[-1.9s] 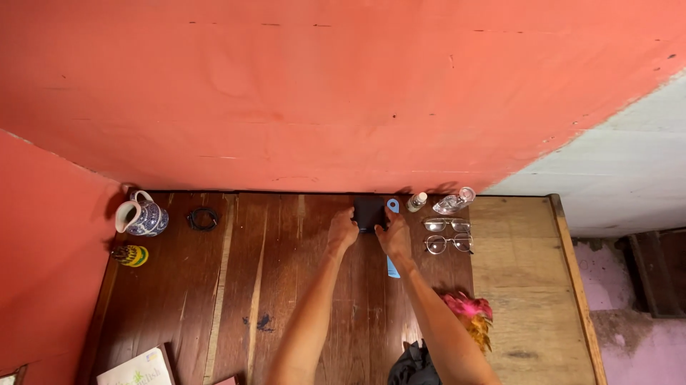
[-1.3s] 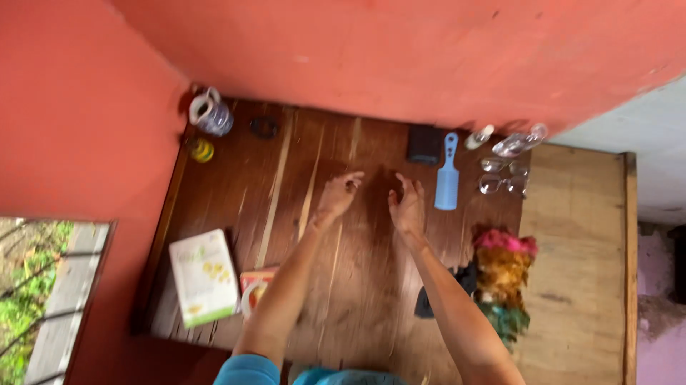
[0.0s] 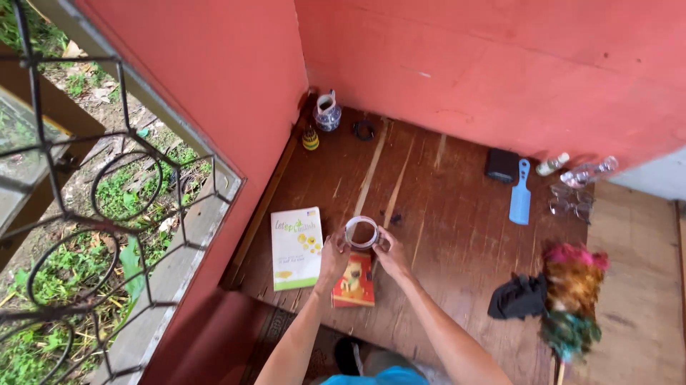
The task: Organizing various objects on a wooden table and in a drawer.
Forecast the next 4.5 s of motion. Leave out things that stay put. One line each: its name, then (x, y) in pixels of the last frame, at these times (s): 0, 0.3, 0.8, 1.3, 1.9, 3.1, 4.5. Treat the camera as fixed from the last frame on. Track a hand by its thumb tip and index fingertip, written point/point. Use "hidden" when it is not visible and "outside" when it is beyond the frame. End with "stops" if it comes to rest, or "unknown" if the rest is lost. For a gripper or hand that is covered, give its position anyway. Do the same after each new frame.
roll of clear tape: (361, 232) (323, 174) (299, 163) (304, 160) stops
white and green English book: (297, 248) (297, 248) (297, 248) (301, 235) (290, 240) (414, 108) (409, 99)
small red diary: (354, 279) (354, 279) (354, 279) (354, 279) (354, 279) (354, 279) (349, 262)
left hand: (349, 244)/(348, 228) (309, 189)/(307, 174) (286, 178)/(283, 163) (281, 237)/(268, 225) (269, 249)/(262, 235) (389, 112)/(389, 92) (328, 241)/(323, 236)
right hand: (373, 244)/(377, 226) (335, 184)/(337, 168) (313, 175)/(315, 156) (319, 232)/(324, 217) (312, 239)/(328, 216) (430, 121)/(430, 114) (364, 241)/(367, 233)

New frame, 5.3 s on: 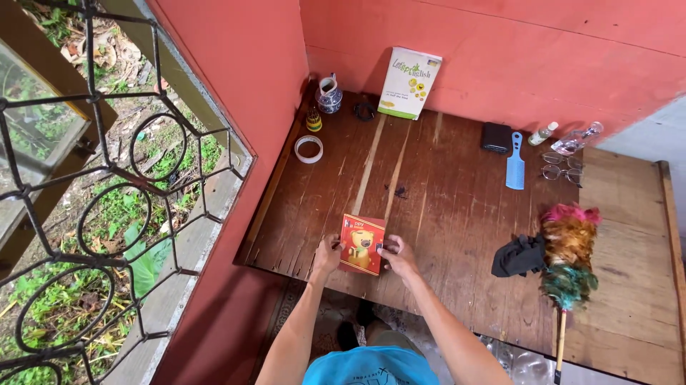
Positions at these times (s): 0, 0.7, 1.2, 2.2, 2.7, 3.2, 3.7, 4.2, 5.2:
small red diary: (361, 244) (383, 186) (400, 151) (376, 184) (378, 182) (373, 182) (377, 182) (389, 181) (418, 99)
left hand: (343, 244)/(340, 236) (374, 188)/(367, 173) (397, 153)/(397, 142) (368, 195)/(366, 178) (371, 194)/(370, 178) (364, 190)/(366, 182) (370, 196)/(370, 185) (371, 187)/(366, 174) (400, 109)/(401, 91)
right hand: (379, 249)/(383, 238) (404, 186)/(399, 179) (406, 155)/(405, 145) (383, 190)/(382, 182) (380, 186)/(379, 181) (378, 182)/(377, 175) (381, 183)/(387, 172) (406, 185)/(413, 174) (426, 118)/(437, 96)

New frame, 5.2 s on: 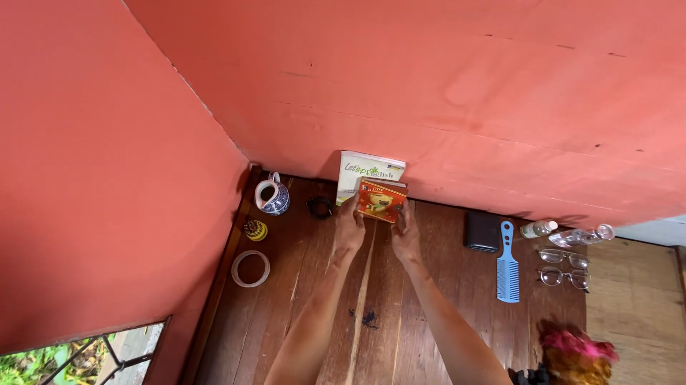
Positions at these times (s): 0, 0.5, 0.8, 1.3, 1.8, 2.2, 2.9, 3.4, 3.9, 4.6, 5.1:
small red diary: (381, 200) (370, 190) stops
coiled black cable: (322, 206) (322, 206) (322, 206) (302, 221) (288, 233) (261, 246) (243, 257) (240, 258) (240, 250) stops
left hand: (358, 214)/(357, 190) (346, 221)/(342, 201) (310, 232)/(301, 209) (297, 245)/(290, 224) (282, 250)/(270, 230) (244, 259)/(239, 246) (221, 267)/(215, 252) (223, 267)/(217, 254) (222, 270)/(215, 255) outside/(305, 381) outside
right hand: (393, 227)/(405, 196) (389, 228)/(401, 207) (335, 227)/(337, 208) (312, 235)/(315, 213) (297, 240)/(301, 218) (270, 247)/(271, 236) (246, 250)/(246, 244) (242, 255)/(239, 250) (251, 259)/(248, 241) outside/(376, 371) outside

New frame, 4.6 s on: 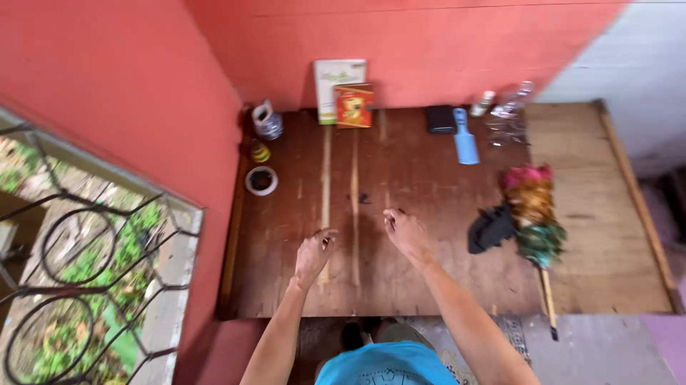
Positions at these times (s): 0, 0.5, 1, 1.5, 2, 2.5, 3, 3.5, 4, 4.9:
multicolored feather duster: (533, 214) (533, 214) (509, 217) (505, 187) (453, 167) (414, 184) (381, 154) (318, 178) (320, 189) (286, 258)
black cloth: (491, 229) (491, 229) (491, 229) (496, 222) (492, 225) (466, 257) (461, 249) stops
left hand: (333, 239)/(334, 231) (460, 263)/(463, 256) (544, 290)/(545, 276) (516, 252)/(519, 239) (500, 243)/(493, 230) (450, 257)/(445, 253) (389, 258)/(380, 244) (338, 214)/(328, 203) (326, 208)/(314, 198) (304, 343)/(285, 338)
right hand: (386, 220)/(386, 213) (535, 263)/(538, 256) (553, 289)/(563, 282) (579, 254)/(579, 254) (514, 222)/(509, 218) (493, 231)/(487, 220) (437, 199)/(426, 190) (382, 168)/(371, 163) (382, 158)/(369, 154) (350, 266)/(336, 262)

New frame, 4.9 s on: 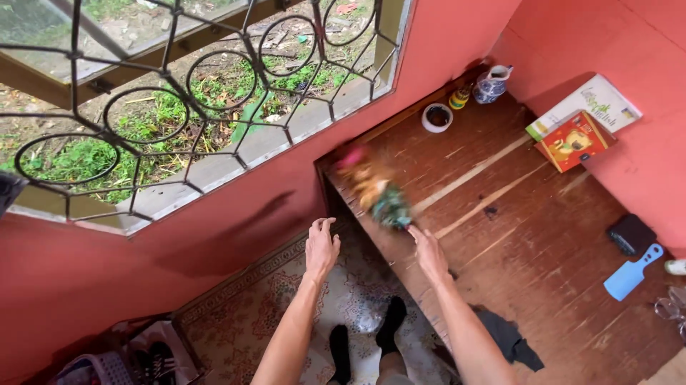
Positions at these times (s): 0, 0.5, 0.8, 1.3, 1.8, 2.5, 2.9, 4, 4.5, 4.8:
multicolored feather duster: (372, 187) (426, 204) (408, 236) (379, 307) (357, 228) (333, 188) (400, 193) (569, 336) (577, 323) (577, 323)
black cloth: (508, 338) (508, 338) (508, 338) (508, 338) (508, 338) (508, 338) (508, 338) (514, 360) (484, 310) (452, 215)
left hand: (336, 238)/(331, 220) (358, 269)/(356, 249) (372, 292)/(370, 272) (396, 352)/(390, 331) (344, 283)/(333, 262) (324, 232)/(315, 211) (349, 242)/(344, 220) outside/(509, 371) (485, 319)/(486, 301) (450, 209)/(450, 192)
right hand: (418, 237)/(412, 223) (444, 282)/(438, 267) (446, 313)/(444, 305) (453, 375)/(438, 349) (392, 283)/(386, 270) (369, 237)/(365, 221) (422, 250)/(421, 239) outside (502, 318)/(506, 300) (472, 214)/(471, 210)

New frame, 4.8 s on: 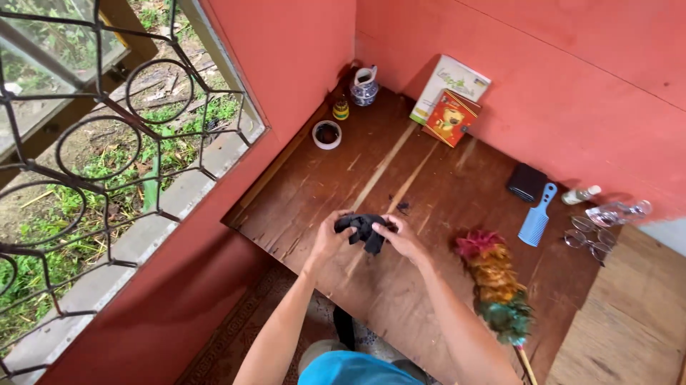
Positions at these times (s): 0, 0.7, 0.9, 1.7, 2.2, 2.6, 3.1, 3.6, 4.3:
black cloth: (364, 230) (364, 202) (350, 224) (352, 223) (345, 209) (326, 197) (311, 216) (304, 215) (291, 218)
left hand: (354, 231)/(350, 214) (352, 191)/(354, 189) (362, 206)/(364, 205) (321, 212)/(312, 211) (340, 200)/(333, 189) (306, 184)/(313, 178) (297, 206)/(292, 186) (285, 212)/(282, 200) (314, 230)/(322, 217)
right hand: (375, 227)/(375, 222) (374, 202)/(379, 187) (365, 222)/(370, 204) (396, 217)/(398, 211) (348, 191)/(348, 194) (333, 197)/(339, 185) (320, 207)/(329, 199) (315, 216)/(324, 211) (367, 238)/(374, 219)

